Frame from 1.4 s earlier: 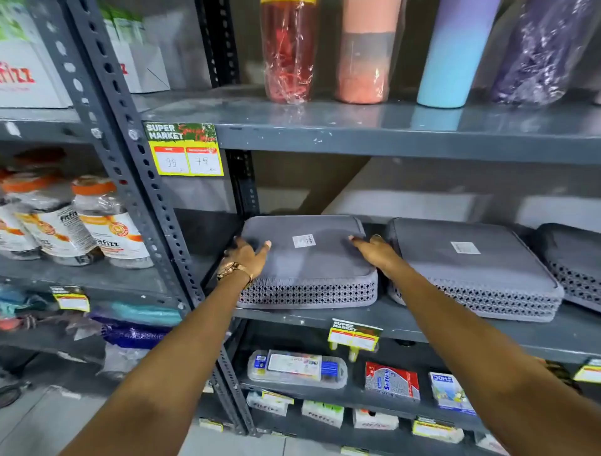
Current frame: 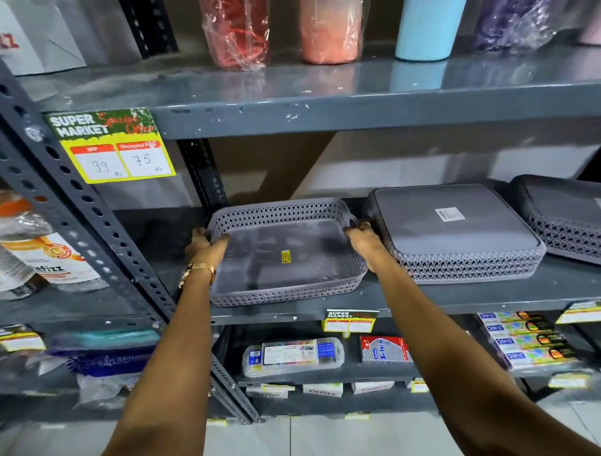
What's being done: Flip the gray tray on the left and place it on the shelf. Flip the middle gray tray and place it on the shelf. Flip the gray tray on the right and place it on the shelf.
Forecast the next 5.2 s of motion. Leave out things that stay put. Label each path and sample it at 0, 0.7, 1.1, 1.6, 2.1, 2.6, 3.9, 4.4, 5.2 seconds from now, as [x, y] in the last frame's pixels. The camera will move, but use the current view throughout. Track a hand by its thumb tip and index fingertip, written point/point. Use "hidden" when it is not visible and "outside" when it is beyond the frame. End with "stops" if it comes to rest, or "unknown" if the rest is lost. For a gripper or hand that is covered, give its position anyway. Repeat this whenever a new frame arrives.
gray perforated plastic tray: [285, 252] [231, 255] stops
gray perforated plastic tray: [453, 232] [453, 232] [457, 232] [492, 192] [467, 239] [473, 242] [484, 240] stops
gray perforated plastic tray: [565, 216] [565, 216] [565, 216] [565, 216] [565, 216] [565, 216] [559, 191] [582, 200] [595, 228]
left hand: [229, 235]/[214, 235] [399, 193]/[386, 192] [411, 211]/[387, 222] [423, 170]/[406, 192] [408, 220]/[387, 219] [452, 223]/[434, 205] [578, 142]/[533, 169] [577, 163]/[582, 181] [561, 221]/[542, 218]
right hand: [341, 230]/[348, 228] [452, 194]/[444, 203] [491, 212]/[499, 222] [570, 161]/[547, 176] [547, 208]/[535, 225] [546, 219]/[545, 228] outside unknown

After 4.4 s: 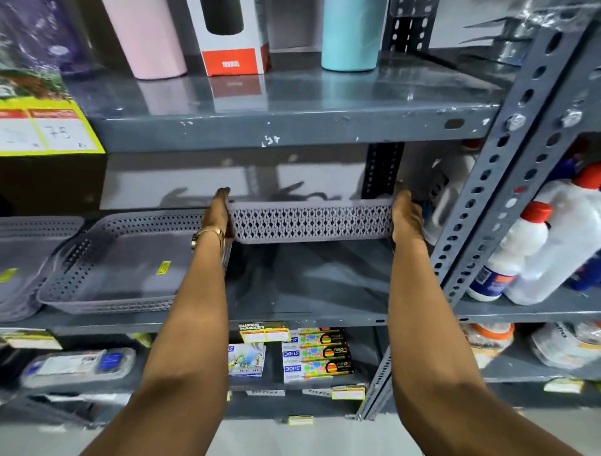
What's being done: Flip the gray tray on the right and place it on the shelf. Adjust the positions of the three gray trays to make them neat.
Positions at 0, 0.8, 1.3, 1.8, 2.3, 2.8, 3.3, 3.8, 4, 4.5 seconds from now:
gray perforated plastic tray: [23, 263] [23, 263] [23, 263] [23, 263] [42, 266] [53, 253] [47, 260] [45, 266] stops
gray perforated plastic tray: [136, 263] [136, 263] [134, 263] [133, 264] [124, 266] [137, 246] [131, 260] [124, 272] stops
gray perforated plastic tray: [312, 220] [315, 248] [319, 250] [319, 250] [316, 256] [316, 242] [314, 252] [314, 263] stops
left hand: [230, 188]/[238, 205] [229, 243]/[230, 239] [215, 245]/[197, 226] [62, 281]/[15, 257] [46, 280]/[47, 285] [64, 262]/[67, 260] [54, 277]/[62, 269] [43, 288]/[51, 282] [45, 287]/[53, 282] [47, 286]/[49, 285]

